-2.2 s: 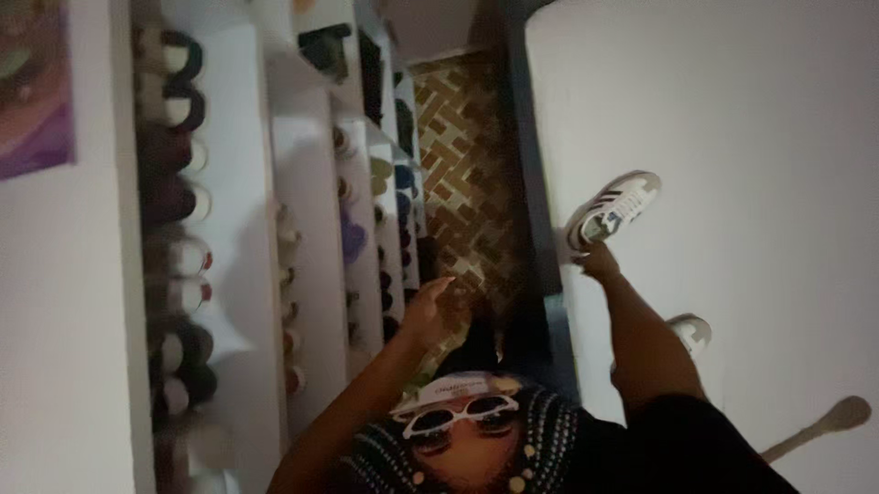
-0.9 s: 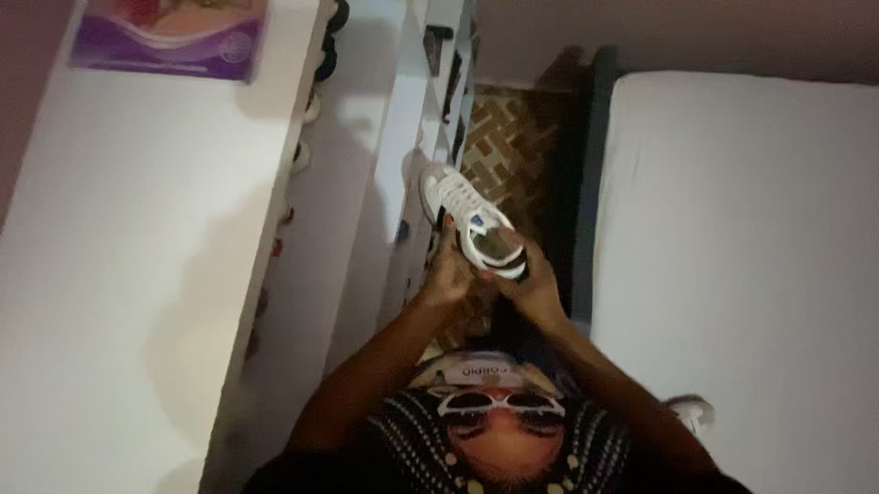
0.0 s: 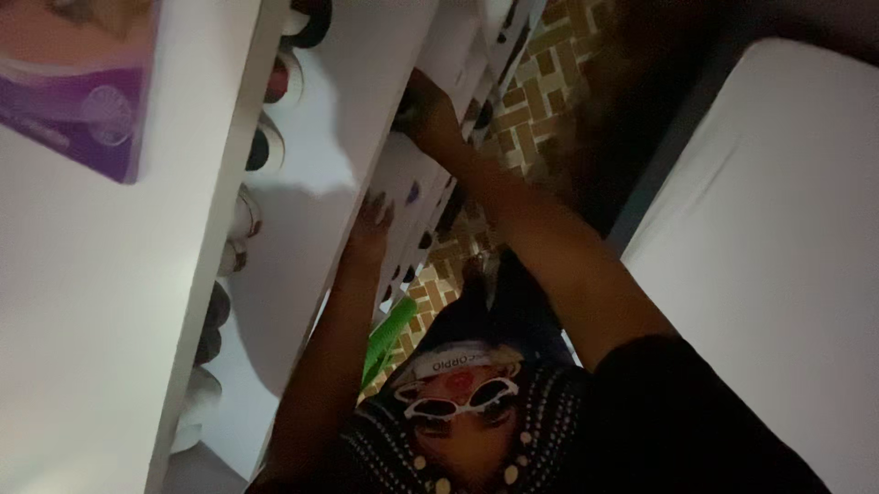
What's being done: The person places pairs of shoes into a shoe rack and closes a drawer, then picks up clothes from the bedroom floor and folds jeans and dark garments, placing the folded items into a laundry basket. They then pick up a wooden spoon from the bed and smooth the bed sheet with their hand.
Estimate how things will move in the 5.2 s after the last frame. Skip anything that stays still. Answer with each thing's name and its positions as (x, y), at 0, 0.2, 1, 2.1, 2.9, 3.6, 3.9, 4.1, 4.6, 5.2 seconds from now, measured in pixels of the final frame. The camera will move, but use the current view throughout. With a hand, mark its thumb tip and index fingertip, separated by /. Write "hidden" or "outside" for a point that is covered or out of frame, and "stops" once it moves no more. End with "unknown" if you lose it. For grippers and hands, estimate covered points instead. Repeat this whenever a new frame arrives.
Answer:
white sneaker with black stripes: hidden hidden hidden (616, 444) (673, 270) (502, 213) (496, 226) (485, 220) (495, 165) (512, 89)
left hand: (347, 198)/(361, 191) (350, 200)/(361, 191) (349, 195)/(358, 188) (465, 244)/(451, 220) (505, 257)/(500, 226) (506, 241)/(518, 199) (499, 248)/(517, 206) (483, 254)/(502, 212) (507, 218)/(488, 173) (500, 104)/(491, 83)
right hand: (381, 116)/(391, 65) (381, 112)/(390, 61) (418, 143)/(436, 92) (589, 441)/(605, 460) (626, 335)/(644, 327) (528, 272)/(531, 229) (527, 265)/(523, 246) (510, 245)/(510, 226) (513, 183)/(501, 166) (579, 110)/(555, 96)

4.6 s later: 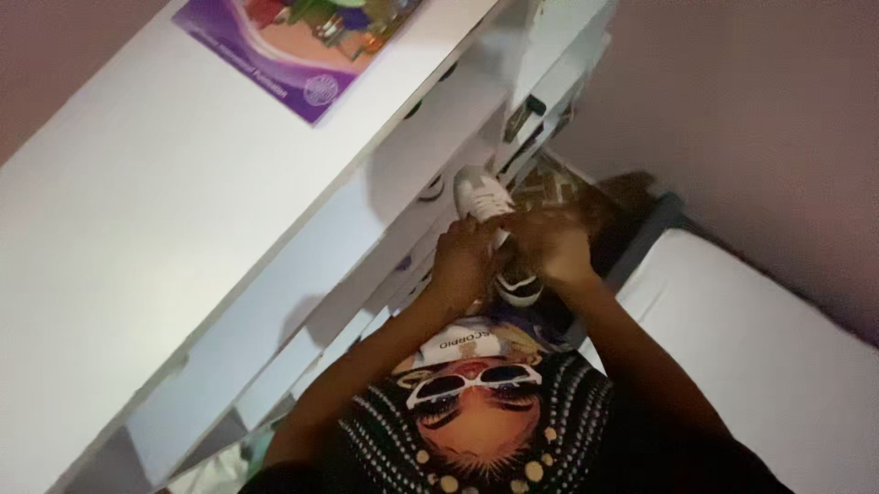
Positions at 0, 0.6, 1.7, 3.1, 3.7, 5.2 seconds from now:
white sneaker with black stripes: (494, 231) (507, 199) (460, 167) (452, 162) (452, 162) hidden
left hand: (501, 260)/(495, 224) (505, 193)/(503, 178) (444, 176)/(426, 182) (350, 312)/(361, 310) outside outside
right hand: (514, 229)/(509, 216) (554, 220)/(538, 209) (471, 138)/(459, 144) (356, 315)/(356, 323) outside outside

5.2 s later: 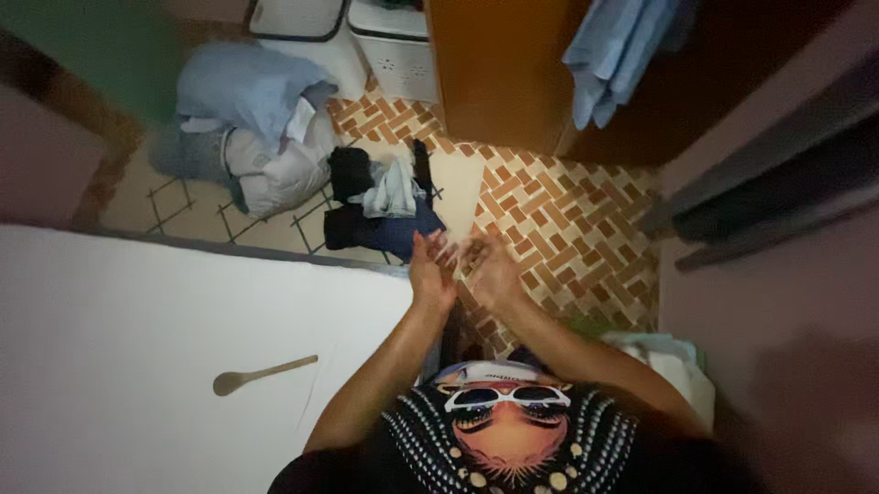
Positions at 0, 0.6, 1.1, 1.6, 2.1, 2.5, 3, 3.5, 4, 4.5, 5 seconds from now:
green door: (96, 62) (96, 62) (96, 62) (96, 62) (96, 62) (96, 62) (96, 62) (96, 62) outside outside (27, 6)
left hand: (413, 240)/(438, 240) (317, 75)/(344, 62) (248, 60)/(268, 42) (188, 26)/(208, 12) (176, 5)/(213, 6) (151, 28)/(184, 16) outside outside outside outside outside
right hand: (490, 233)/(475, 243) outside outside outside outside outside outside outside outside outside outside

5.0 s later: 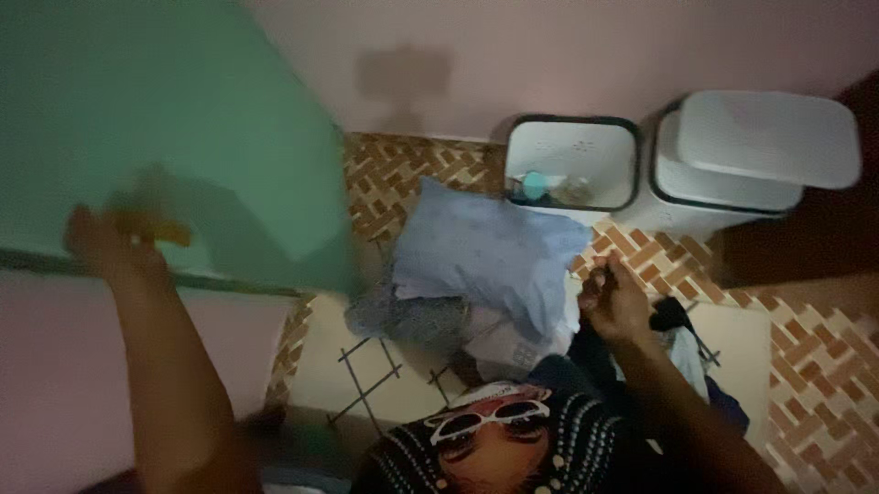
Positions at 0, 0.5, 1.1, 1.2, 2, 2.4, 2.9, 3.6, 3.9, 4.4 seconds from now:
green door: (165, 151) (199, 165) stops
light blue jeans with red lettering: (687, 357) (687, 357) (687, 357) (687, 357) (687, 357) (687, 357) (648, 306) (571, 357) (662, 353) (734, 395)
left hand: (68, 202)/(79, 194) (402, 241)/(409, 239) (473, 273)/(470, 275) (479, 271)/(477, 274) (558, 326)/(562, 344) (538, 359)/(540, 376) (495, 368)/(498, 380) (537, 357)/(531, 378) (544, 444)/(529, 450) (620, 360)/(622, 368)
right hand: (617, 254)/(600, 265) (700, 337)/(676, 336) (717, 483)/(708, 472) (713, 483)/(696, 470) (582, 420)/(573, 419) (604, 403)/(603, 405) (576, 365)/(580, 365) (494, 419)/(482, 424) (549, 400)/(544, 397) (552, 429)/(547, 412)

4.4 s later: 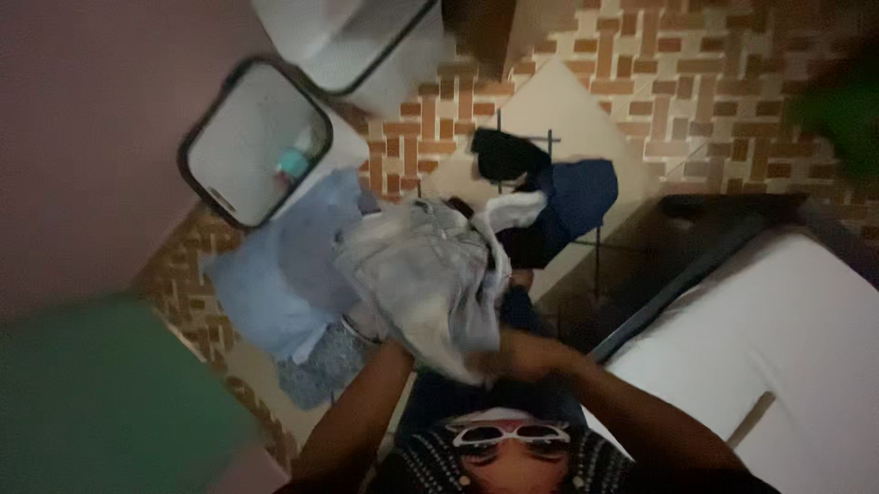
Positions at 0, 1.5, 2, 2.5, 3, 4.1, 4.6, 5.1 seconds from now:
light blue jeans with red lettering: (429, 281) (548, 195) (575, 155) (567, 228) (571, 190) (554, 106) (545, 59) (518, 79)
left hand: (465, 245)/(482, 241) (270, 200)/(243, 147) outside unknown

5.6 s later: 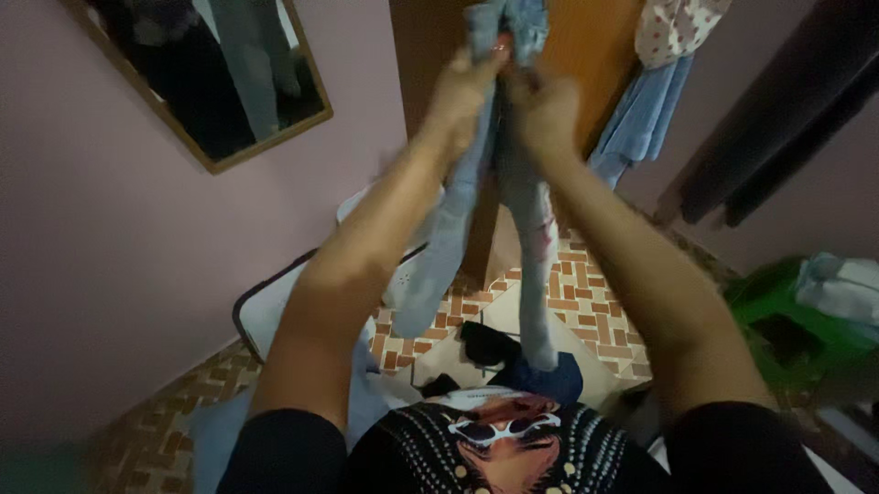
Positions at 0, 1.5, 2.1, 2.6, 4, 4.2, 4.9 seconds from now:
light blue jeans with red lettering: (497, 172) (503, 279) (492, 288) (494, 305) (428, 304) (434, 322) (325, 307)
left hand: (491, 51)/(486, 61) (442, 231)/(436, 227) (456, 265)/(447, 267) (480, 266)/(484, 258) (415, 285)/(422, 282) (421, 294)/(428, 291) (294, 415)/(304, 413)
right hand: (515, 75)/(525, 77) (539, 228)/(523, 223) (543, 238)/(542, 234) (490, 299)/(501, 231) (474, 292)/(467, 294) (464, 304)/(445, 315) (338, 308)/(350, 297)

